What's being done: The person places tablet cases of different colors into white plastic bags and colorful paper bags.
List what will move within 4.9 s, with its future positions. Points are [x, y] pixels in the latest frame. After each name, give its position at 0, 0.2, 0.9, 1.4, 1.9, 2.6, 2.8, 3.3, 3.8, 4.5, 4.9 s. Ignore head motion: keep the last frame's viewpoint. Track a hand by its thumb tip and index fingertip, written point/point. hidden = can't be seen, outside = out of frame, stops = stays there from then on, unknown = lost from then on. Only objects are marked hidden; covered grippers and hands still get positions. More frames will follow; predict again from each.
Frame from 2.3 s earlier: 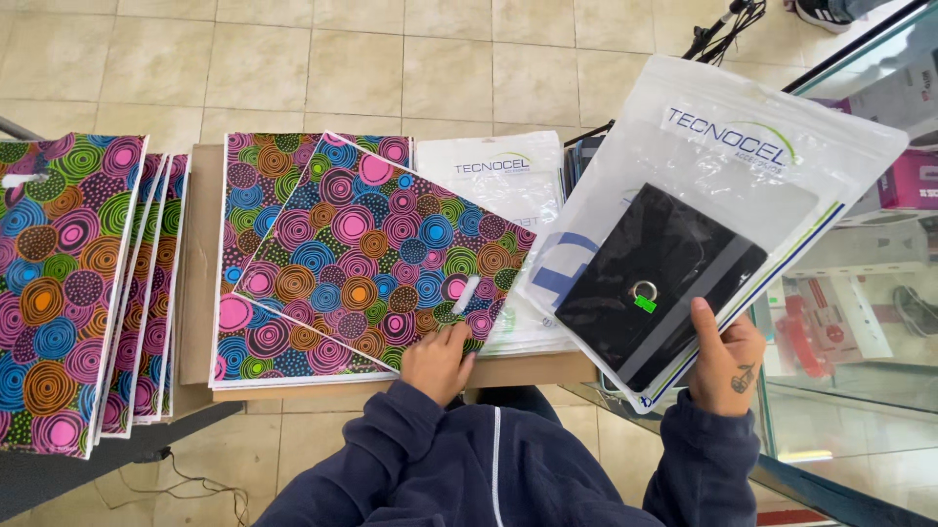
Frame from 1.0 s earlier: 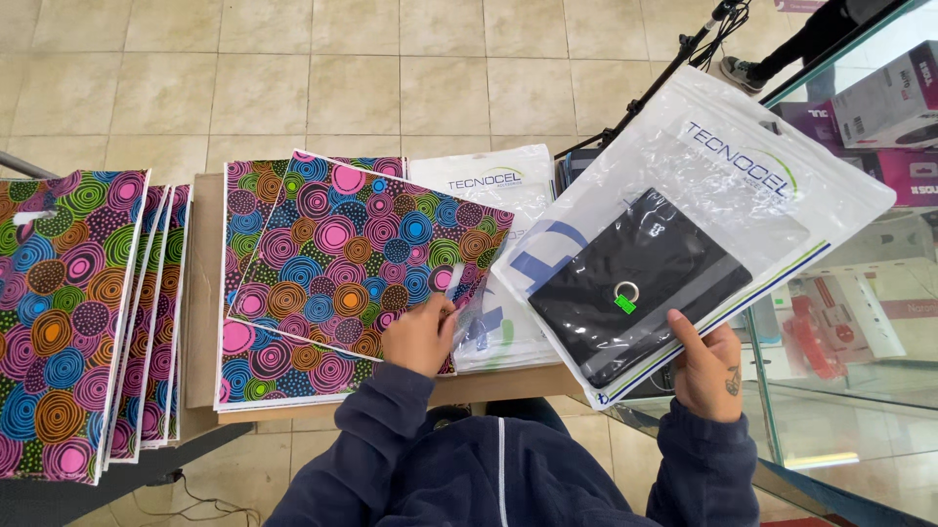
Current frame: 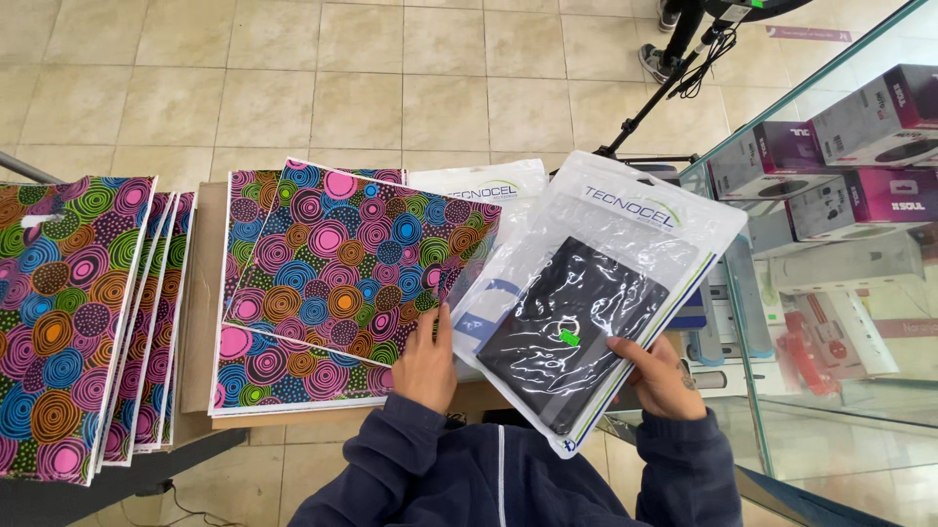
white plastic bag containing black tablet case: [604, 293] [587, 285] [601, 277] [592, 277] [598, 269] [586, 248] [581, 231] [583, 163] hidden hidden hidden
colorful circle-patterned bag: [363, 263] [365, 266] [360, 270] [372, 285] [391, 291] [426, 304] [417, 302] [502, 274] [444, 279] outside [97, 289]
left hand: [440, 355]/[444, 307] [444, 367]/[452, 312] [443, 366]/[436, 303] [457, 384]/[462, 322] [485, 370]/[486, 309] [469, 213]/[462, 172] [462, 222]/[463, 200] [410, 223]/[385, 198] [252, 382]/[194, 381] outside outside
right hand: [608, 340]/[614, 324] [591, 332]/[595, 318] [601, 330]/[610, 318] [559, 323]/[572, 317] [525, 328]/[543, 330] [522, 345]/[529, 320] [527, 355]/[538, 308] [662, 258]/[723, 199] [632, 211]/[673, 172] outside [141, 243]/[161, 242]

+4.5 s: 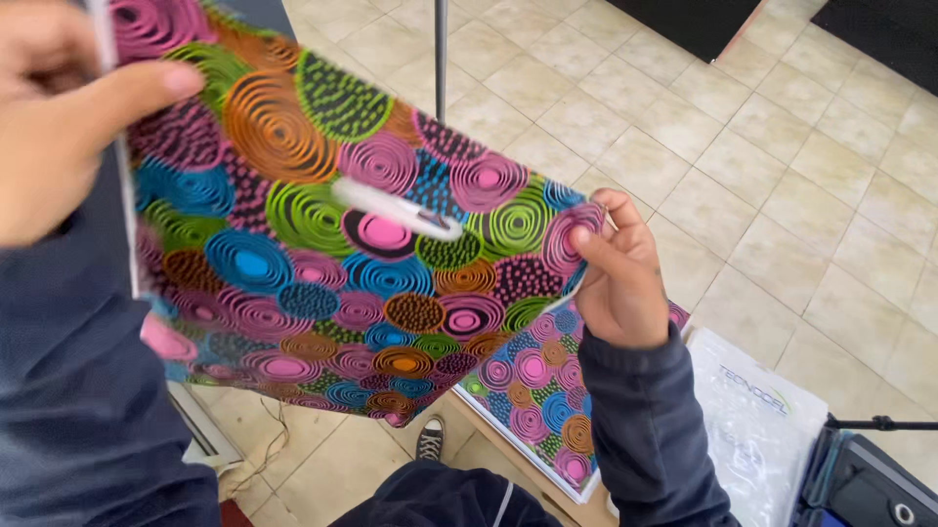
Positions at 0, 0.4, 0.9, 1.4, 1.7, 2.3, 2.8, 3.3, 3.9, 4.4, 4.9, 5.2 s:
colorful circle-patterned bag: [344, 234] [436, 236] [436, 267] [393, 231] stops
black tablet case with gray strap: [887, 490] [887, 490] [887, 490] [887, 490] [887, 490] [887, 490] [896, 507] outside outside outside stops
white Tecnocel plastic bag: [747, 432] [747, 432] [747, 432] [747, 432] [747, 432] [747, 432] [747, 432] [747, 432] [747, 432] [727, 464] [714, 434] [685, 402]
left hand: [183, 73]/[181, 69] [430, 71]/[404, 84] [441, 147]/[432, 126] [592, 412]/[600, 390] [628, 511]/[636, 489] [812, 516]/[777, 459] [837, 484]/[815, 464] [741, 479]/[743, 480] outside/[667, 509] outside [608, 467]/[603, 455] [585, 412]/[583, 400]
right hand: [574, 234]/[595, 211] [515, 238]/[516, 243] [510, 257]/[519, 261] [660, 413]/[654, 399] outside outside outside outside outside outside outside outside

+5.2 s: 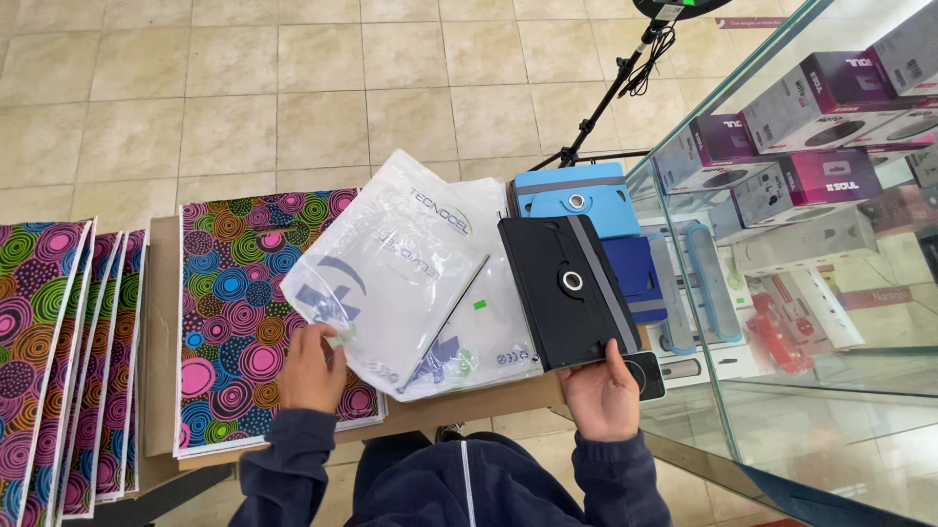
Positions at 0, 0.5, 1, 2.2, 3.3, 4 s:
black tablet case with gray strap: [567, 288] [584, 291] [576, 305] [526, 372] [449, 297] [490, 271]
white Tecnocel plastic bag: [388, 271] [399, 282] [393, 275] [412, 265] [459, 308] [501, 252]
left hand: [340, 348]/[332, 340] [290, 274]/[304, 250] [493, 330]/[467, 307] [437, 356]/[442, 345] [458, 367]/[467, 346] [485, 399]/[483, 334]
right hand: [612, 341]/[596, 317] [630, 345]/[611, 319] [622, 360]/[616, 328] [590, 351]/[603, 352] [509, 339]/[571, 284] [537, 327]/[570, 312]

